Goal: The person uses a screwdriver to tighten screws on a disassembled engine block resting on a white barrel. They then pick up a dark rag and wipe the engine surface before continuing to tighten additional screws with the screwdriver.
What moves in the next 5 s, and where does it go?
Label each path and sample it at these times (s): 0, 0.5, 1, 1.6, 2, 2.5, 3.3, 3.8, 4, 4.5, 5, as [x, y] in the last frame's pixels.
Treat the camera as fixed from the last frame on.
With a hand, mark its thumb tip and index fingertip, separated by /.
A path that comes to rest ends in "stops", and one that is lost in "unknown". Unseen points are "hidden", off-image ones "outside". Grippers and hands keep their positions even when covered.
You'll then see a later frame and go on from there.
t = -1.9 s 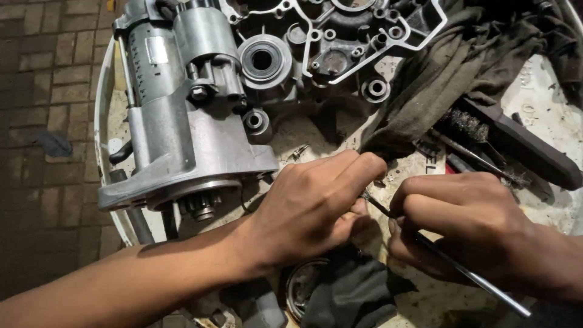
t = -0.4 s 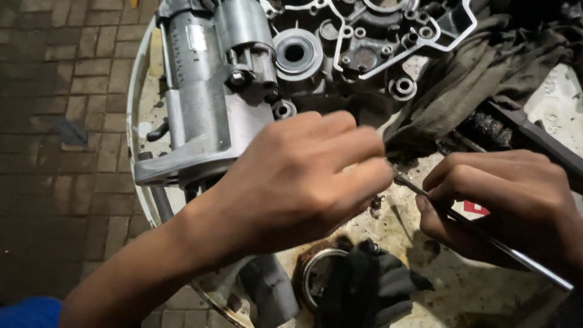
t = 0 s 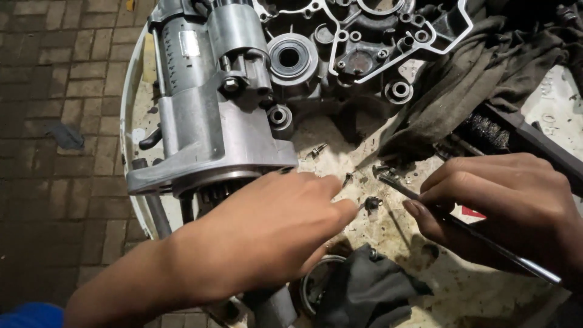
long thin metal screwdriver: [468, 229] [465, 245] [465, 233] [440, 242] [432, 245] [434, 247] [456, 229] [451, 239] [448, 243] [449, 248] [445, 258]
left hand: [326, 238]/[328, 223] [344, 217]/[342, 207] [342, 211]/[338, 211] [334, 205]/[344, 196] [340, 213]/[351, 191] [333, 206]/[351, 193] [339, 211]/[353, 191] [341, 211]/[354, 195] [341, 206]/[357, 195] [339, 212]/[358, 199] [344, 207]/[356, 196]
right hand: [401, 197]/[433, 210] [395, 254]/[421, 235] [402, 211]/[429, 219] [383, 231]/[420, 236] [385, 225]/[435, 235] [384, 223]/[419, 235] [397, 237]/[408, 220] [386, 216]/[392, 222] [386, 225]/[399, 227] [397, 212]/[422, 247] [386, 221]/[417, 239]

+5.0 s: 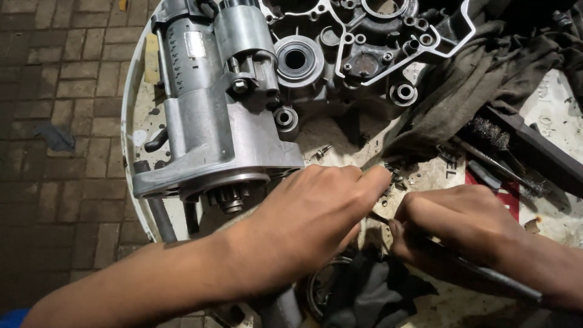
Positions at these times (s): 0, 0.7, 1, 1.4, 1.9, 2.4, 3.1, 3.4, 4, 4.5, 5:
long thin metal screwdriver: [454, 257] [450, 260] [456, 255] [491, 235] [489, 236] [488, 234] [492, 234] [493, 237] [498, 234] [502, 230] [502, 226]
small dark metal part: [385, 188] [385, 188] [385, 188] [385, 188] [385, 188] hidden hidden hidden hidden [396, 193] hidden
left hand: [351, 207]/[363, 197] [352, 208]/[362, 202] [356, 203]/[358, 209] [375, 244]/[381, 235] [376, 238]/[369, 231] [386, 235]/[389, 224] [377, 218]/[366, 222] [366, 206]/[366, 211] [394, 219]/[377, 213] [378, 206]/[365, 209] [378, 214]/[360, 215]
right hand: [393, 221]/[425, 238] [390, 224]/[426, 239] [393, 222]/[428, 238] [435, 180]/[463, 212] [425, 189]/[449, 214] [424, 192]/[447, 210] [425, 194]/[446, 208] [427, 193]/[456, 218] [428, 197]/[441, 207] [434, 194]/[450, 209] [427, 195]/[432, 198]

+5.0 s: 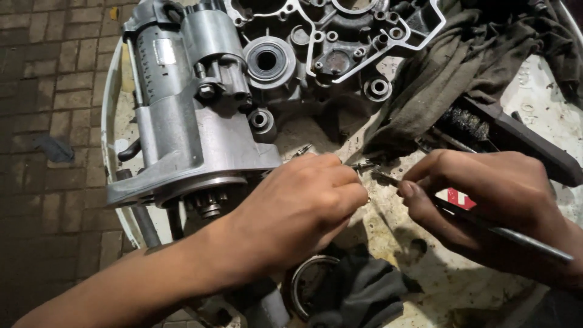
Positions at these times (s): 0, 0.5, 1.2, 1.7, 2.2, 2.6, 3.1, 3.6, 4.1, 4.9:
long thin metal screwdriver: [473, 218] [447, 226] [442, 237] [444, 239] [444, 227] [438, 233] [444, 233] [437, 236] [438, 228] [446, 218]
left hand: [356, 211]/[337, 212] [352, 206]/[341, 206] [337, 189]/[331, 201] [340, 189]/[331, 203] [334, 191]/[333, 204] [339, 197]/[333, 206] [344, 200]/[339, 207] [344, 196]/[337, 201] [338, 197]/[334, 203] [334, 190]/[335, 197]
right hand: [400, 190]/[405, 193] [387, 202]/[397, 208] [383, 209]/[399, 220] [383, 207]/[405, 222] [388, 198]/[397, 206] [383, 205]/[407, 217] [390, 200]/[409, 213] [379, 212]/[411, 222] [384, 200]/[401, 211] [390, 193]/[397, 196]

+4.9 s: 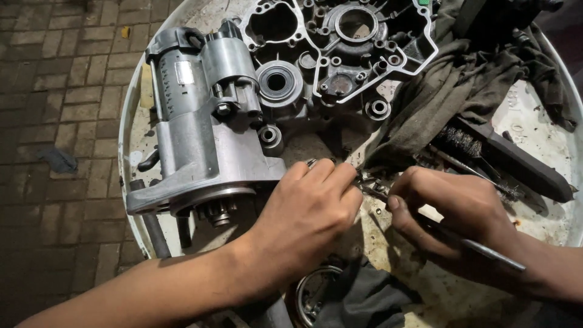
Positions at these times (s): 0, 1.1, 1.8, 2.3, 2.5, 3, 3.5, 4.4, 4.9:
long thin metal screwdriver: [443, 229] [438, 248] [430, 240] [417, 259] [418, 266] [444, 230] [444, 230] [440, 238] [439, 241]
right hand: [390, 204]/[397, 208] [396, 205]/[418, 233] [384, 206]/[408, 224] [380, 227]/[416, 241] [376, 242]/[408, 247] [386, 211]/[398, 219] [388, 214]/[399, 224] [385, 215]/[406, 225] [383, 221]/[412, 226]

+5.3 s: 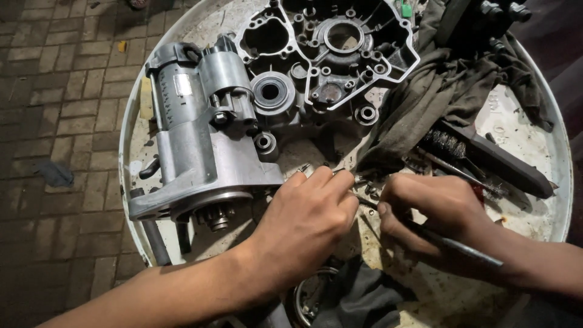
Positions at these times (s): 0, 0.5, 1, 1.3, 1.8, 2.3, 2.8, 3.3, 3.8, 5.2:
left hand: [333, 208]/[334, 218] [331, 208]/[334, 218] [331, 209]/[335, 217] [330, 212]/[335, 217] [335, 209]/[336, 217] [333, 203]/[334, 218] [333, 206]/[337, 214] [353, 206]/[339, 214] [334, 202]/[336, 215] [341, 205]/[339, 217]
right hand: [379, 209]/[393, 217] [378, 205]/[400, 220] [375, 205]/[416, 220] [373, 206]/[399, 219] [369, 218]/[382, 218] [369, 216]/[386, 215] [370, 214]/[393, 221] [370, 214]/[407, 223] [368, 215]/[404, 221] [369, 211]/[404, 218]

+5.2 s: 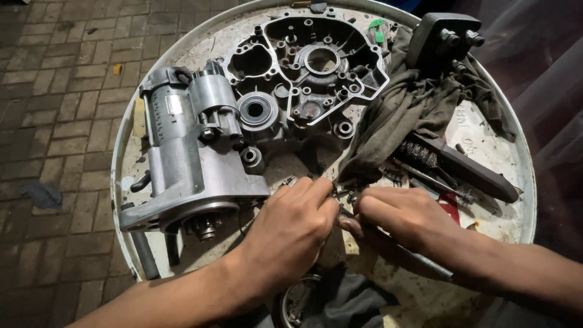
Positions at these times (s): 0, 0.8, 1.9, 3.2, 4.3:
long thin metal screwdriver: [395, 243] [394, 241] [399, 237] [403, 234] [407, 228]
left hand: [322, 213]/[321, 224] [323, 212]/[321, 223] [310, 216]/[321, 221] [320, 214]/[318, 225] [320, 220]/[319, 229]
right hand: [348, 217]/[380, 223] [348, 216]/[378, 222] [346, 213]/[365, 218] [345, 215]/[357, 215] [350, 215]/[367, 226]

